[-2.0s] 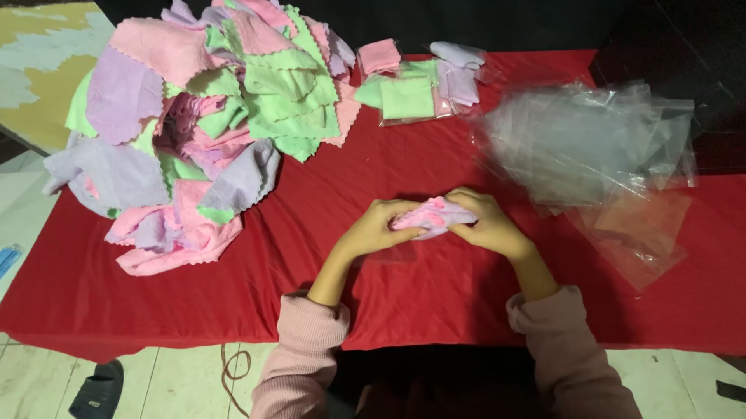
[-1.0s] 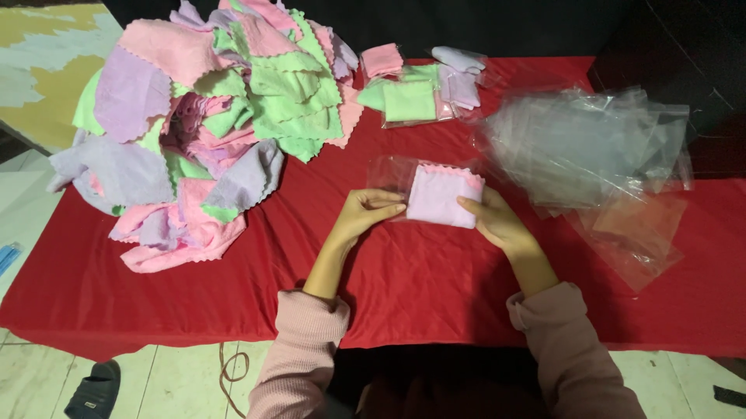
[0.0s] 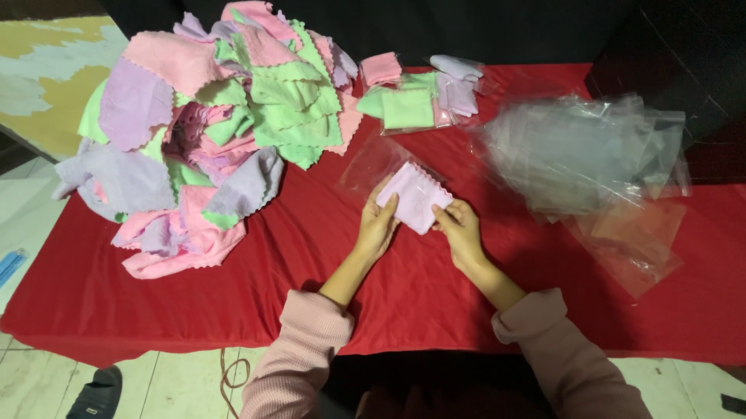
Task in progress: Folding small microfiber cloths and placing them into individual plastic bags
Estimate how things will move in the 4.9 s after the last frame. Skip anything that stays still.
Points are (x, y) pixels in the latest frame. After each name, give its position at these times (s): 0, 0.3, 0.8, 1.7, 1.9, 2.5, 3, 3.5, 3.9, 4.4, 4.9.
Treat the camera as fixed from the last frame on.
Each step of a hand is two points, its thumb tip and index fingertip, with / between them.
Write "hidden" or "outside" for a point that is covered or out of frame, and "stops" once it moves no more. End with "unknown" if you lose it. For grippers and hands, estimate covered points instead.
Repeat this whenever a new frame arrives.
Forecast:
folded lilac and pink cloth: (414, 197) (411, 198) (397, 186) (435, 159) (438, 84) (421, 80) stops
clear plastic bag: (382, 171) (383, 172) (399, 186) (434, 166) (439, 89) (421, 84) stops
lavender and green cloth: (245, 189) (245, 189) (245, 189) (245, 189) (245, 189) (245, 189) (246, 182) (383, 215) (399, 217) (415, 220) (429, 223)
left hand: (395, 194)/(391, 176) (400, 194)/(396, 180) (413, 202)/(415, 200) (399, 191)/(397, 193) (398, 191)/(398, 190) (333, 189)/(325, 177) (259, 183)/(255, 181) (425, 232)/(429, 218) (443, 256)/(444, 252) (375, 222)/(378, 215) (343, 185)/(334, 180)
right hand: (433, 205)/(443, 200) (423, 210)/(429, 203) (432, 209)/(424, 196) (454, 167)/(458, 152) (482, 108)/(473, 101) (461, 219)/(459, 202) (462, 220)/(462, 205) (441, 238)/(439, 208) (443, 234)/(437, 225) (490, 212)/(483, 192) (500, 187)/(507, 181)

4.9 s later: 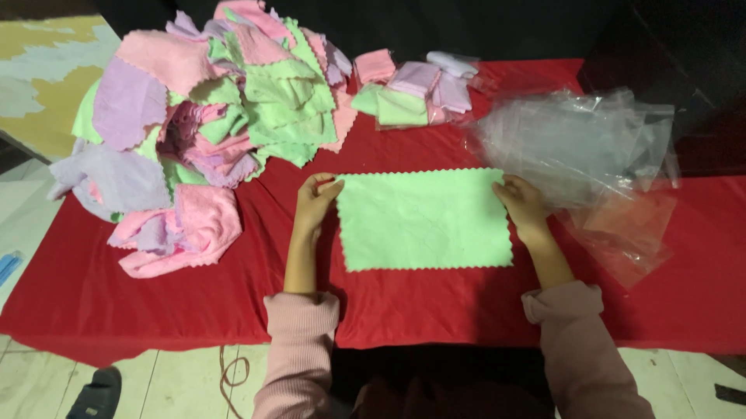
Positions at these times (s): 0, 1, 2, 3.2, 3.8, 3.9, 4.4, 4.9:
lavender and green cloth: (424, 219) (425, 222) (424, 222) (424, 221) (445, 222) stops
left hand: (339, 183)/(330, 178) (410, 233)/(409, 205) (359, 215)/(344, 191) (365, 207)/(364, 192) (405, 228)/(405, 179) (403, 224)/(405, 185) (407, 246)/(405, 204) (414, 256)/(406, 201)
right hand: (495, 182)/(503, 177) (447, 221)/(435, 202) (471, 248)/(467, 237) (427, 209)/(419, 199) (406, 218)/(426, 180) (410, 216)/(424, 183) (414, 216)/(412, 189) (418, 212)/(415, 190)

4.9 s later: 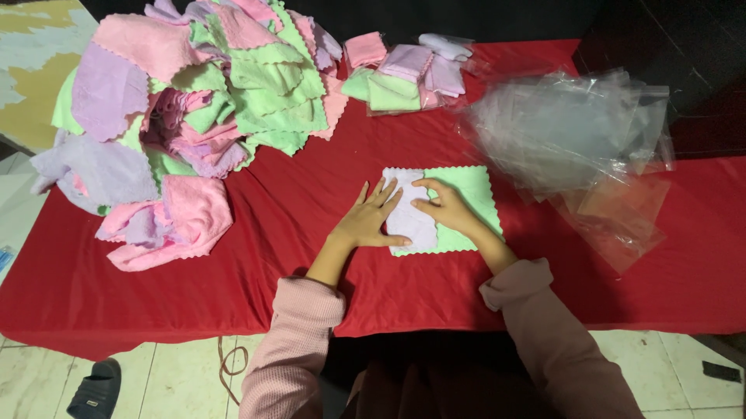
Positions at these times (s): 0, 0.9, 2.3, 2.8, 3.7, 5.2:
lavender and green cloth: (442, 211) (437, 208) (422, 213) (419, 211) (398, 211) (383, 217)
left hand: (411, 247)/(402, 191) (397, 216)/(381, 193) (400, 267)/(403, 244) (419, 268)/(414, 239) (397, 238)/(391, 223) (367, 245)/(347, 226)
right hand: (414, 201)/(411, 179) (442, 182)/(433, 170) (367, 209)/(355, 196) (448, 158)/(438, 150) (396, 170)/(398, 156) (400, 182)/(402, 156)

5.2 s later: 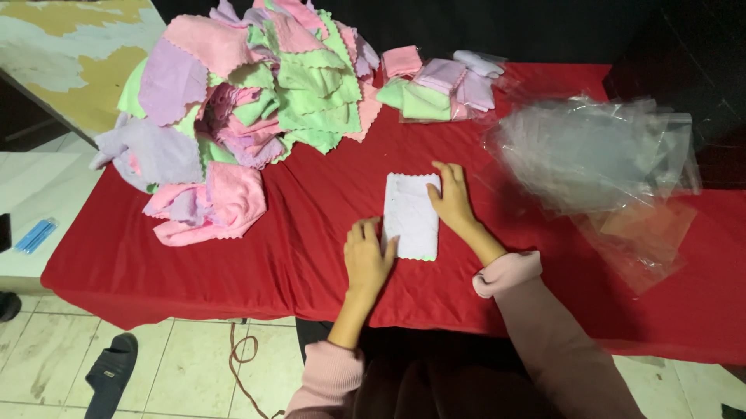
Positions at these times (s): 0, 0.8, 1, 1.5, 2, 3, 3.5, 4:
lavender and green cloth: (411, 216) (438, 220) (437, 221) (436, 218) (438, 220) (437, 200) (441, 203) (443, 201)
left hand: (395, 241)/(377, 221) (424, 251)/(411, 226) (450, 284)/(453, 256) (424, 276)/(445, 257) (413, 235)/(427, 231) (431, 200)/(437, 180) (433, 226)/(432, 193) (435, 223)/(434, 195)
right hand: (430, 185)/(434, 160) (461, 194)/(472, 166) (434, 214)/(424, 204) (445, 185)/(432, 171) (462, 235)/(444, 226) (446, 201)/(441, 181) (481, 199)/(484, 180) (508, 175)/(510, 174)

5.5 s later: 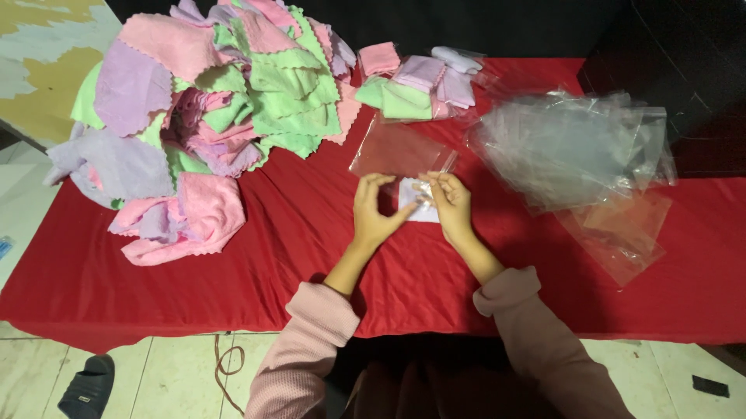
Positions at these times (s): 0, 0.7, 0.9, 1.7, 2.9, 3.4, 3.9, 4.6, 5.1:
lavender and green cloth: (422, 200) (423, 200) (425, 200) (444, 202) (427, 206) (437, 194) (427, 192) (414, 194) (403, 196)
clear plastic bag: (402, 155) (389, 166) (389, 167) (384, 167) (387, 171) (384, 174) (382, 177) (381, 189) (385, 194)
left hand: (415, 205)/(394, 178) (386, 188)/(378, 187) (379, 188)/(374, 193) (382, 192)/(378, 177) (400, 210)/(407, 188) (405, 216)/(410, 193) (398, 222)/(412, 188) (399, 200)/(412, 186) (407, 204)/(417, 193)
right hand: (430, 181)/(427, 173) (435, 185)/(449, 175) (431, 199)/(454, 175) (457, 192)/(453, 181) (433, 207)/(425, 193) (442, 194)/(442, 180) (430, 195)/(434, 174) (427, 191)/(438, 171) (426, 198)/(445, 173)

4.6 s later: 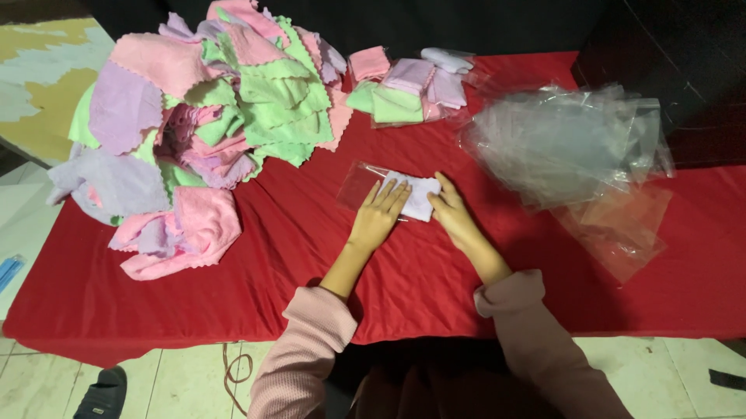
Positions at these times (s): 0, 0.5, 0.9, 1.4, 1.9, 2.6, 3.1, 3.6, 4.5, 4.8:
lavender and green cloth: (411, 196) (402, 198) (388, 203) (392, 190) (455, 158) (463, 93) stops
clear plastic bag: (379, 192) (383, 197) (393, 203) (404, 188) (457, 164) (461, 99) stops
pink and lilac cloth: (207, 222) (207, 222) (207, 222) (207, 222) (207, 222) (207, 222) (207, 222) (233, 215) (406, 223) (414, 234)
left hand: (398, 202)/(410, 187) (406, 206)/(415, 194) (415, 215)/(423, 203) (397, 201)/(407, 190) (427, 223)/(425, 194) (414, 211)/(414, 192) (235, 195)/(192, 202) (273, 177)/(263, 183) (421, 254)/(420, 243) (404, 249)/(392, 235)
right hand: (425, 192)/(436, 171) (425, 198)/(444, 173) (418, 205)/(428, 175) (457, 167)/(450, 181) (474, 165)/(480, 166) (483, 138)/(488, 136) (459, 204)/(462, 190) (458, 207)/(460, 193) (441, 245)/(449, 238) (433, 264)/(445, 261)

